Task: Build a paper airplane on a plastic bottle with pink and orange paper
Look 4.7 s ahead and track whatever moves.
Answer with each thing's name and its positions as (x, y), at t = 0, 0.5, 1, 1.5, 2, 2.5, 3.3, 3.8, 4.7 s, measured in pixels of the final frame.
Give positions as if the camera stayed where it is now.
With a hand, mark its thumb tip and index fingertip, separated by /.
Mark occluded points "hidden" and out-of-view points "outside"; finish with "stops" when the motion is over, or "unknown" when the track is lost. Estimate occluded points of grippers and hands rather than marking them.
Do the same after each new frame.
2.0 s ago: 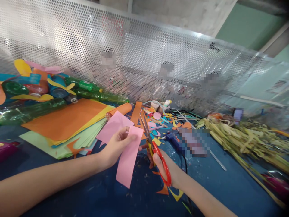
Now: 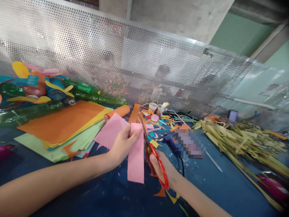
pink paper strip: (136, 153) (134, 151) (132, 147) (129, 140) (127, 138) (122, 134) (118, 134) stops
left hand: (141, 130)/(142, 129) (139, 129)/(140, 131) (140, 128)/(139, 132) (139, 124)/(137, 130) (139, 123)/(135, 129) (136, 124)/(135, 127) (131, 127)/(131, 130) (134, 130)/(135, 133) (132, 133)/(134, 134)
right hand: (148, 154)/(150, 163) (149, 153)/(150, 163) (150, 152)/(152, 162) (151, 150)/(154, 158) (150, 149)/(155, 159) (149, 149)/(155, 158) (147, 156)/(150, 167) (148, 158)/(150, 166) (148, 160)/(154, 164)

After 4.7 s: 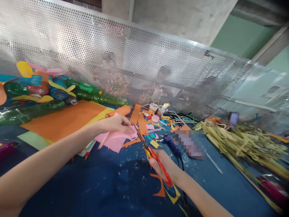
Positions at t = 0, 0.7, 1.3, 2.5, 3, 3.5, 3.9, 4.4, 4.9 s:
pink paper strip: (120, 134) (117, 134) (116, 134) (118, 137) (118, 137) (119, 137) (127, 134) (142, 145) (142, 146)
red and yellow scissors: (149, 151) (149, 151) (149, 153) (149, 154) (148, 154) (149, 151) (156, 145) (156, 148) (155, 148)
left hand: (132, 133)/(134, 134) (127, 132)/(128, 133) (126, 133)/(126, 136) (129, 136)/(129, 139) (128, 136)/(128, 139) (129, 135)/(127, 138) (137, 126)/(138, 126) (144, 131)/(143, 131) (144, 131)/(143, 131)
right hand: (148, 159)/(154, 163) (146, 159)/(155, 164) (146, 160)/(154, 168) (146, 163)/(154, 168) (145, 164)/(155, 167) (145, 157)/(156, 163) (156, 146)/(150, 155) (153, 150)/(151, 158) (153, 149)/(152, 162)

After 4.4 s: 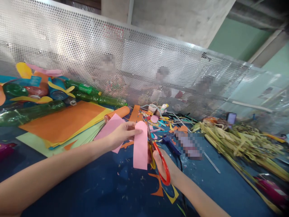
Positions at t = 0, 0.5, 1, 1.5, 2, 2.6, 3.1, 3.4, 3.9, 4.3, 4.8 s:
pink paper strip: (140, 145) (141, 146) (142, 147) (143, 147) (143, 133) (137, 143) (136, 137) (138, 146) (134, 141) (137, 148) (137, 150)
red and yellow scissors: (154, 148) (154, 148) (154, 148) (154, 147) (163, 141) (159, 144) (156, 151) (155, 150) stops
left hand: (142, 131)/(141, 131) (142, 132)/(142, 131) (143, 132)/(141, 133) (143, 133)/(141, 132) (134, 125)/(133, 124) (143, 140)/(143, 143) (143, 128)/(141, 128) (146, 135)/(146, 132) (145, 133)/(140, 138) (146, 135)/(143, 139) (146, 135)/(144, 139)
right hand: (151, 150)/(149, 158) (151, 149)/(151, 162) (150, 150)/(150, 161) (149, 149)/(149, 159) (147, 146)/(149, 142) (155, 141)/(149, 146) (155, 146)/(146, 154) (153, 148)/(148, 157) (149, 152)/(147, 158) (151, 151)/(149, 160) (151, 151)/(151, 163)

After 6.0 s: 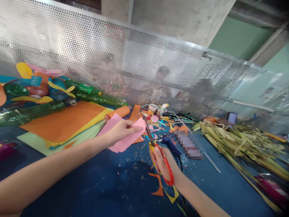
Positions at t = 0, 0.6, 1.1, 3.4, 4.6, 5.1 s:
pink paper strip: (130, 136) (126, 130) (136, 129) (123, 121) (126, 117) (127, 119)
left hand: (141, 128)/(130, 134) (137, 126)/(138, 119) (152, 149)/(151, 155) (138, 128)/(138, 135) (138, 126)/(139, 133) (139, 128)/(140, 137)
right hand: (152, 146)/(155, 160) (151, 146)/(157, 161) (155, 148)/(155, 162) (153, 150)/(154, 163) (150, 151)/(150, 164) (151, 150)/(152, 164)

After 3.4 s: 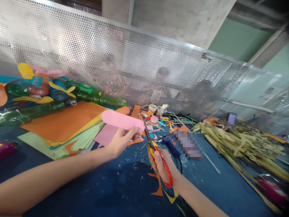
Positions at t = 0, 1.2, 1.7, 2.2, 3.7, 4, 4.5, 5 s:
pink paper strip: (123, 121) (126, 118) (127, 119) (128, 120) (133, 150) (134, 149) (134, 144) (138, 150)
red and yellow scissors: (154, 149) (151, 149) (152, 149) hidden (154, 142) (157, 137) (153, 147) (153, 149)
left hand: (138, 128)/(138, 135) (138, 126)/(139, 133) (139, 128)/(139, 137) (140, 129)/(140, 137) (142, 135)/(146, 150) (143, 143)/(143, 145) (141, 132)/(140, 136) (142, 134)/(142, 135)

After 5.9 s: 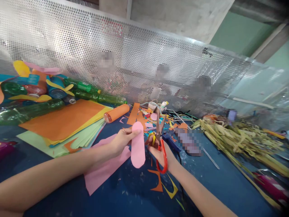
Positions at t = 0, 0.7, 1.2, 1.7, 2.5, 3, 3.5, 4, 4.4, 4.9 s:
pink paper strip: (138, 145) (134, 145) (137, 142) (143, 141) (147, 141) (147, 142) (147, 142) (144, 135) stops
left hand: (141, 131)/(140, 138) (136, 131)/(138, 138) (138, 133)/(136, 142) unknown

